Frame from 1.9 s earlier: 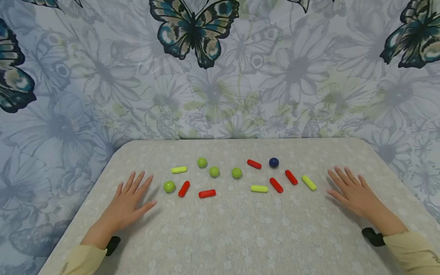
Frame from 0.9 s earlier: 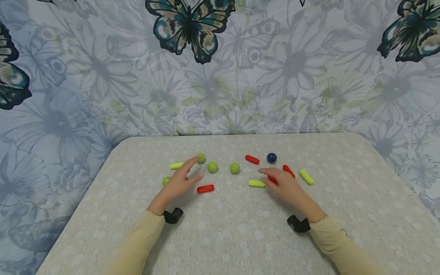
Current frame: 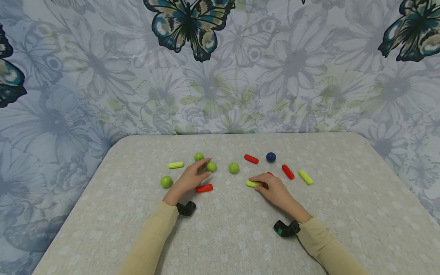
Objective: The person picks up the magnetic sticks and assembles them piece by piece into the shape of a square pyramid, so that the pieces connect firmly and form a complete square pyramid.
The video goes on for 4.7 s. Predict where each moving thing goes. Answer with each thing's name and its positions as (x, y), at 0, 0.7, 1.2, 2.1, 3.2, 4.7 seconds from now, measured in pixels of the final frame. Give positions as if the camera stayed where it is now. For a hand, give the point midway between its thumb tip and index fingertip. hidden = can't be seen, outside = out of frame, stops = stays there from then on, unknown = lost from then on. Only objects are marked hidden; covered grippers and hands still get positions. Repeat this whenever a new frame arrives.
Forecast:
yellow magnetic stick: (254, 183) (230, 204) stops
green magnetic ball: (234, 168) (234, 168) (234, 168) (234, 168) (245, 181) (245, 202)
left hand: (206, 166) (204, 167) (204, 167) (214, 184) (221, 204) (197, 183)
right hand: (246, 184) (223, 205) (225, 199) (231, 163) (237, 180) (238, 202)

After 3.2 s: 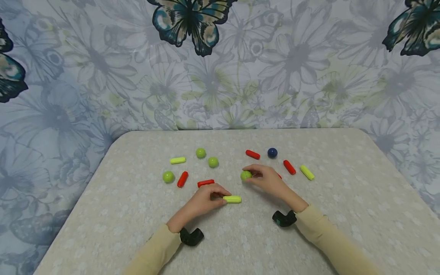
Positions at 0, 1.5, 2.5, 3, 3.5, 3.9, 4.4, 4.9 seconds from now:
green magnetic ball: (246, 176) (246, 197) (246, 197) (246, 197) (246, 197) (246, 197) (248, 196) (248, 211)
green magnetic ball: (168, 177) (168, 177) (159, 181) (169, 192) (205, 196) (214, 196) (218, 194) (233, 184)
left hand: (223, 199) (199, 178) (158, 179) (165, 192) (200, 196) (210, 195) (214, 193) (228, 182)
right hand: (238, 176) (240, 197) stops

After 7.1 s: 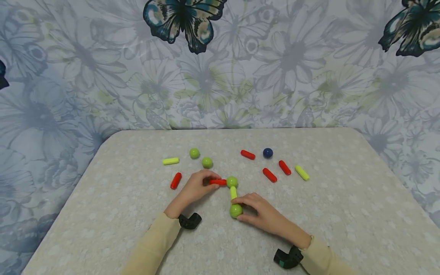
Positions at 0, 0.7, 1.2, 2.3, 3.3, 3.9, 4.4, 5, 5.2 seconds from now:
yellow magnetic stick: (234, 194) (234, 194) (234, 194) (234, 194) (224, 196) (224, 206) stops
green magnetic ball: (236, 211) (236, 212) (236, 212) (236, 212) (211, 203) (208, 207) stops
green magnetic ball: (232, 182) (232, 182) (232, 182) (233, 182) (237, 190) (240, 206) stops
red magnetic stick: (218, 182) (220, 183) (218, 182) (219, 181) (231, 177) (238, 191) stops
green magnetic ball: (207, 163) (207, 163) (208, 163) (205, 179) (226, 167) (236, 177) stops
left hand: (215, 183) (211, 177) (208, 164) (201, 178) (213, 202) (211, 208) (211, 209) (176, 165) (163, 157)
right hand: (230, 207) (225, 180) (225, 180) (226, 180) (230, 173) stops

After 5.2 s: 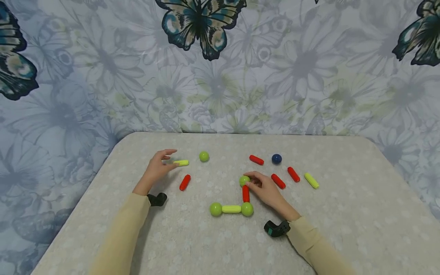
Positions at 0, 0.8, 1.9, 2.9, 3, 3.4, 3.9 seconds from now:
yellow magnetic stick: (181, 163) (176, 168) (229, 182) stops
green magnetic ball: (204, 157) (204, 157) (204, 157) (204, 157) (204, 157) (211, 172) (216, 181)
left hand: (173, 158) (171, 169) (222, 183) (202, 154) (202, 156) (208, 172) (213, 181)

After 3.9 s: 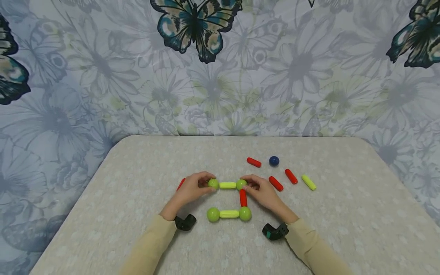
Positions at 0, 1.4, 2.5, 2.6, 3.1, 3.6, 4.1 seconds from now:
red magnetic stick: (181, 183) (183, 185) (213, 200) stops
left hand: (210, 184) (181, 181) (207, 196) (207, 196) (205, 189) (208, 189) (209, 189)

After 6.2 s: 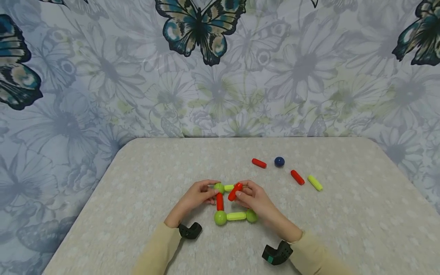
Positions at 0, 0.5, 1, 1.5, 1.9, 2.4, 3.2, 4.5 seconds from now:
yellow magnetic stick: (236, 216) (236, 216) (236, 216) (236, 216) (236, 215) (247, 209) (250, 197) (250, 197)
green magnetic ball: (221, 218) (221, 218) (221, 218) (221, 218) (220, 217) (239, 223) (252, 214) (252, 214)
green magnetic ball: (252, 217) (252, 217) (252, 217) (252, 217) (251, 214) (254, 196) (248, 185) (248, 185)
red magnetic stick: (250, 197) (250, 197) (250, 197) (250, 197) (248, 197) (242, 189) (234, 186) (234, 186)
green magnetic ball: (247, 186) (247, 186) (247, 186) (247, 186) (247, 186) (230, 183) (220, 186) (221, 186)
yellow magnetic stick: (230, 188) (230, 188) (230, 188) (230, 188) (233, 187) (222, 193) (220, 199) (220, 199)
green magnetic ball: (219, 188) (219, 188) (219, 188) (220, 188) (219, 187) (213, 204) (220, 214) (221, 215)
red magnetic stick: (220, 202) (220, 202) (220, 202) (220, 202) (219, 201) (225, 213) (236, 214) (236, 214)
red magnetic stick: (235, 192) (225, 202) (225, 204) (224, 204) (224, 203) (235, 207) (245, 202) (245, 202)
left hand: (214, 187) (214, 187) (215, 188) (214, 187) (213, 187) (209, 205) (213, 218) (216, 185)
right hand: (230, 190) (218, 200) (218, 202) (235, 195) (241, 213) (247, 195) (255, 165) (252, 169)

